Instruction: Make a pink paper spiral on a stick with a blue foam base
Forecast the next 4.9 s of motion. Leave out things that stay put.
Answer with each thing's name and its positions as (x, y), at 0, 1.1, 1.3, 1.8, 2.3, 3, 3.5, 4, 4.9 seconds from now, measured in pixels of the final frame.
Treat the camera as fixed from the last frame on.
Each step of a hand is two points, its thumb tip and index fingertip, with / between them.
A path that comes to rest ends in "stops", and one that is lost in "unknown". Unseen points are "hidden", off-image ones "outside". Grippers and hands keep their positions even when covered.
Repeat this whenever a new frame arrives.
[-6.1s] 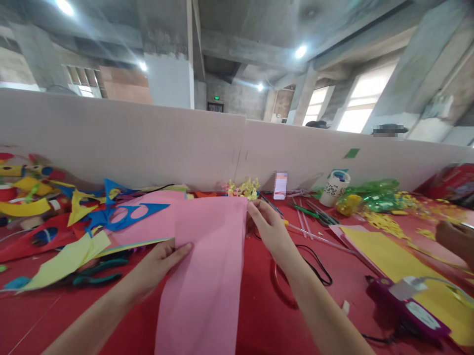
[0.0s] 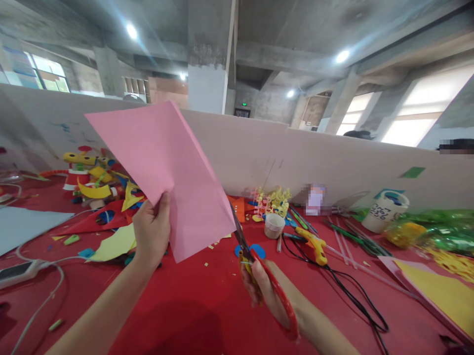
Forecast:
pink paper sheet: (172, 173) (173, 174) (184, 181) (187, 181) (187, 180) (203, 187) (203, 188) (206, 193) (216, 200)
scissors with red and yellow handles: (256, 266) (254, 264) (255, 262) (258, 260) (258, 260) (262, 258) (262, 257) (262, 254) (271, 250)
left hand: (169, 195)/(174, 199) (168, 194)/(173, 196) (176, 197)/(179, 200) (181, 199)/(185, 201) (180, 198)/(182, 196) (191, 205)/(193, 211) (190, 204)/(194, 209) (195, 204)/(195, 208) (207, 212)/(209, 208)
right hand: (253, 261)/(247, 284) (248, 262)/(250, 283) (251, 264)/(250, 282) (255, 259)/(252, 279) (255, 260)/(251, 279) (257, 256)/(248, 281) (256, 254)/(260, 279) (256, 253)/(258, 278) (267, 250)/(262, 273)

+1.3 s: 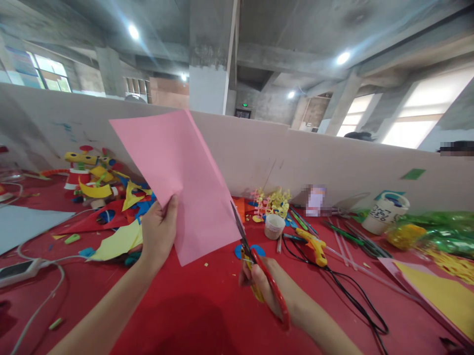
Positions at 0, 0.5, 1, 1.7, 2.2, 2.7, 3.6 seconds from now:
pink paper sheet: (185, 181) (188, 182) (188, 180) (204, 187) (203, 188) (207, 194) (216, 200)
scissors with red and yellow handles: (255, 262) (258, 261) (258, 261) (262, 259) (262, 258) (262, 255) (271, 251)
left hand: (176, 197)/(180, 200) (181, 199)/(186, 201) (180, 198)/(183, 196) (191, 205)/(193, 211) (190, 204)/(195, 209) (195, 205)/(196, 208) (208, 212)/(209, 209)
right hand: (251, 264)/(249, 282) (255, 259)/(252, 280) (255, 260)/(250, 280) (257, 257)/(248, 282) (256, 255)/(259, 280) (256, 253)/(258, 279) (267, 250)/(261, 273)

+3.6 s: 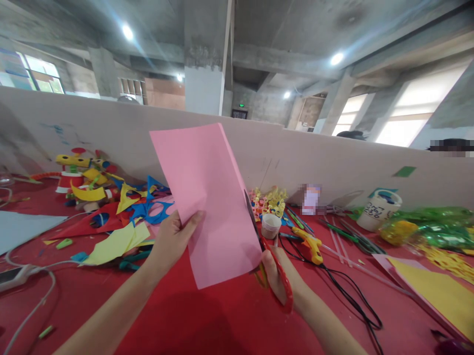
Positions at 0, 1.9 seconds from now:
pink paper sheet: (211, 201) (209, 214)
left hand: (202, 213)/(204, 210) (201, 211)/(201, 201)

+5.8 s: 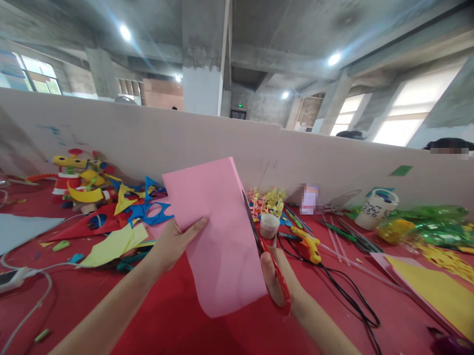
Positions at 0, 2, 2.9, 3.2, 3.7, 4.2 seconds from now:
pink paper sheet: (219, 233) (223, 241) (223, 245) (224, 246) (224, 249) (228, 257)
left hand: (206, 218)/(209, 212) (207, 221)/(210, 214) (209, 222)/(213, 215) (209, 222)/(213, 212) (210, 223)/(214, 217) (214, 231)/(220, 227)

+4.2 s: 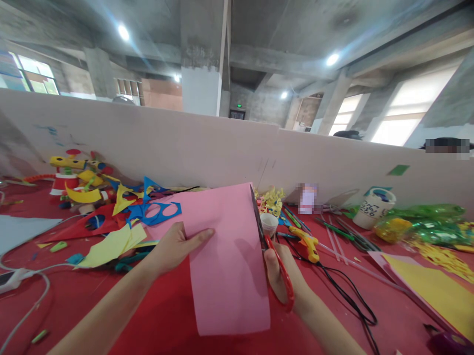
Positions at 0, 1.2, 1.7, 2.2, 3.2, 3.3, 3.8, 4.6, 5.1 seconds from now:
pink paper sheet: (226, 256) (222, 267) (151, 252) (148, 262) (161, 271) stops
scissors with red and yellow handles: (268, 245) hidden (303, 230) (313, 266) (306, 275) stops
thin pink paper strip: hidden hidden (233, 276) (229, 280) (227, 274) (228, 275) (247, 309) (248, 305) (250, 298)
left hand: (212, 231)/(218, 227) (211, 233)/(211, 237) (157, 224)/(153, 214) (196, 242)/(205, 236) (217, 273)/(221, 279) (217, 274)/(222, 277) (220, 270)/(227, 273) (234, 254)/(229, 251) (237, 256)/(229, 248)

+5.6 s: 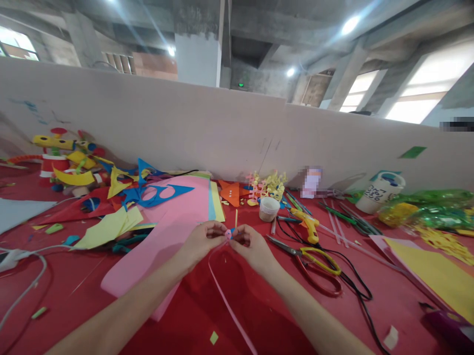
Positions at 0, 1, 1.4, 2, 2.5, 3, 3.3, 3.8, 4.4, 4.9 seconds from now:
thin pink paper strip: (220, 288) (218, 292) (213, 293) (208, 291) (201, 294) (198, 294) (204, 282) (208, 273) stops
left hand: (231, 238)/(228, 233) (228, 241)/(231, 228) (229, 242)/(232, 230) (229, 246)/(228, 241) (229, 240)/(230, 244) (229, 247)/(229, 250) (230, 254)/(230, 258) (228, 248)/(230, 254) stops
right hand: (229, 242)/(234, 238) (230, 238)/(231, 238) (230, 237)/(232, 241) (231, 237)/(230, 240) (233, 236)/(231, 239) (230, 245)/(230, 250) (230, 252)/(233, 256) (230, 245)/(233, 252) stops

